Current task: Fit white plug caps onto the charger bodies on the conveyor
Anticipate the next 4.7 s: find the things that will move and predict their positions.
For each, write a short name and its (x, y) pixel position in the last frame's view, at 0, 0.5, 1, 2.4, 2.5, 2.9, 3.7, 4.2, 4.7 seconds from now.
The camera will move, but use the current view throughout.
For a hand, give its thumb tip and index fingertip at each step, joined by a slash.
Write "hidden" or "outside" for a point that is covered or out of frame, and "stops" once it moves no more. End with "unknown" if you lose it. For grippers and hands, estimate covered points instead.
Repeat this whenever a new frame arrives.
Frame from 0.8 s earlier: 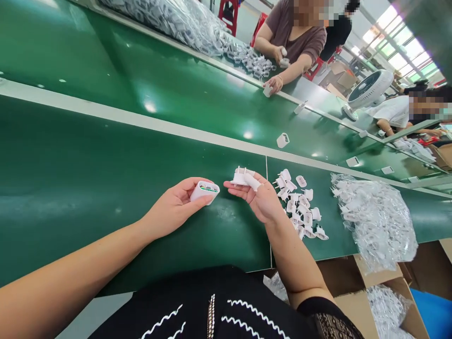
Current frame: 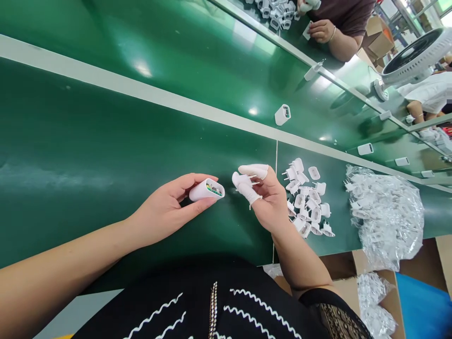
white charger body: (207, 190) (207, 199) (205, 197) (202, 203) (200, 203) (202, 181) (70, 6) hidden hidden
white plug cap: (242, 182) (223, 197) (219, 196) (218, 200) (216, 200) (204, 172) outside hidden hidden
white charger body: (282, 115) (282, 115) (282, 115) (282, 115) (282, 115) (282, 115) (282, 115) (208, 141) (216, 195)
white plug cap: hidden hidden hidden hidden hidden hidden (302, 170) (345, 179) (287, 214)
left hand: (218, 198)/(216, 183) (219, 204)/(224, 192) (213, 203)/(224, 188) (213, 205)/(224, 193) (211, 203)/(222, 192) (205, 177)/(196, 162) (173, 72)/(123, 22) (227, 150)/(212, 136) (218, 197)/(216, 183)
right hand: (235, 182)/(239, 170) (224, 197)/(225, 188) (225, 198)/(222, 192) (226, 198)/(220, 194) (224, 198)/(216, 193) (254, 172)/(268, 147) (288, 169)/(289, 153) (300, 158)/(294, 152) (239, 184)/(242, 171)

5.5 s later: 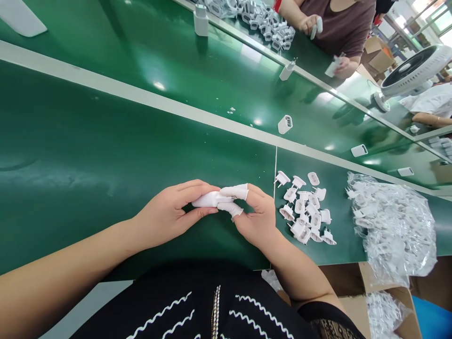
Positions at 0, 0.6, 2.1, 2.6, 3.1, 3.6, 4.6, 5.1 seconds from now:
white charger body: (206, 200) (218, 190) (94, 50) (94, 50) (94, 50) (94, 50) (94, 50) hidden
white plug cap: (221, 199) (233, 187) (124, 30) (124, 30) (124, 30) hidden hidden hidden
white charger body: (285, 124) (285, 124) (225, 182) (215, 189) (217, 192) (218, 199) (181, 216) (205, 208)
white plug cap: hidden hidden (288, 184) (234, 191) (233, 192) (231, 198) (207, 217) (218, 208)
left hand: (214, 206)/(222, 195) (216, 189)/(216, 174) (223, 185)/(218, 173) (219, 196)/(226, 186) (218, 198)/(227, 189) (217, 205)/(229, 195) (199, 183)/(215, 203) (205, 193)/(220, 198)
right hand: (223, 199)/(215, 197) (230, 188)/(243, 154) (256, 180)/(258, 175) (231, 194)/(232, 187) (233, 193)/(230, 191) (232, 198)/(224, 201) (203, 220)/(211, 207) (200, 221)/(213, 203)

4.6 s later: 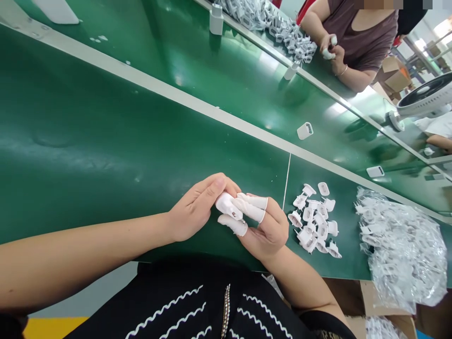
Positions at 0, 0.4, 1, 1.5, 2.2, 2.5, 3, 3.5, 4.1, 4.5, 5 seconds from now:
white charger body: (225, 203) (236, 201) (268, 182) (234, 80) (218, 70) (218, 70) (218, 70) (218, 70) (218, 70) hidden hidden
white plug cap: (234, 210) (241, 204) (278, 177) (233, 68) (214, 55) (214, 55) (214, 55) (214, 55) hidden hidden hidden
white charger body: (305, 131) (305, 131) (305, 131) (305, 131) (290, 110) (273, 192) (238, 191) (238, 192) (238, 192) (239, 193) (237, 199)
white plug cap: hidden hidden hidden (320, 192) (366, 196) (340, 201) (264, 195) (258, 195) (248, 195) (250, 196) (247, 200)
left hand: (228, 178)/(235, 200) (227, 188)/(237, 196) (251, 170)/(240, 164) (228, 82)/(219, 86) (268, 118)/(263, 104) (247, 180)/(240, 171) (232, 194)/(238, 181) (235, 197)/(238, 186) (236, 199)/(238, 189) (235, 200)/(240, 191) (232, 207)/(242, 196)
right hand: (222, 214)/(234, 202) (217, 215)/(231, 200) (296, 187)/(298, 172) (306, 198)/(299, 184) (294, 180)/(301, 158) (286, 186)/(286, 171) (250, 208)/(245, 186) (250, 194)/(246, 185) (242, 199)/(239, 193) (246, 199)/(240, 194) (243, 201)/(237, 198)

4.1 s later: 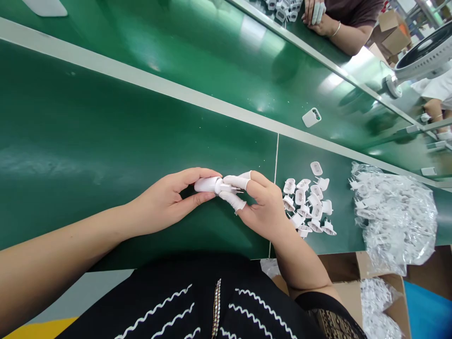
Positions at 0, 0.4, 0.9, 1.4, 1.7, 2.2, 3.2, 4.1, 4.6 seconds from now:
white charger body: (207, 185) (208, 186) (207, 192) (200, 190) (227, 201) (218, 83) (156, 11) stops
white plug cap: (222, 186) (223, 188) (222, 193) (218, 189) (226, 191) (220, 72) outside stops
white charger body: (311, 117) (311, 117) (311, 117) (311, 117) (311, 117) (311, 117) hidden (204, 183) (204, 186)
white plug cap: hidden hidden hidden hidden hidden hidden (285, 155) (229, 182) (223, 186)
left hand: (216, 191)/(220, 179) (215, 192)/(222, 181) (212, 200)/(224, 186) (213, 194)/(220, 182) (215, 190)/(223, 177) (213, 93)/(200, 81) unknown
right hand: (223, 190)/(220, 184) (226, 190)/(220, 185) (224, 192)/(217, 189) (224, 188)/(216, 185) (211, 198)/(215, 184) (297, 165)/(315, 158) (268, 162)/(280, 144) (227, 188)/(229, 174) (226, 190)/(225, 183)

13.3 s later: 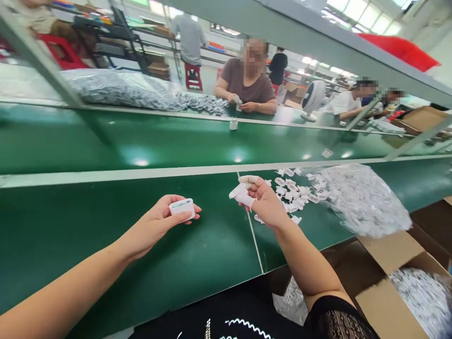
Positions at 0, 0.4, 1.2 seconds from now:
white charger body: (182, 209) (150, 222) (173, 217)
white plug cap: (238, 192) (195, 213) (189, 220)
left hand: (195, 209)/(187, 204) (182, 223)/(184, 214) (190, 233)/(194, 223)
right hand: (230, 200)/(238, 181) (188, 220)/(194, 208) (197, 222)/(189, 216)

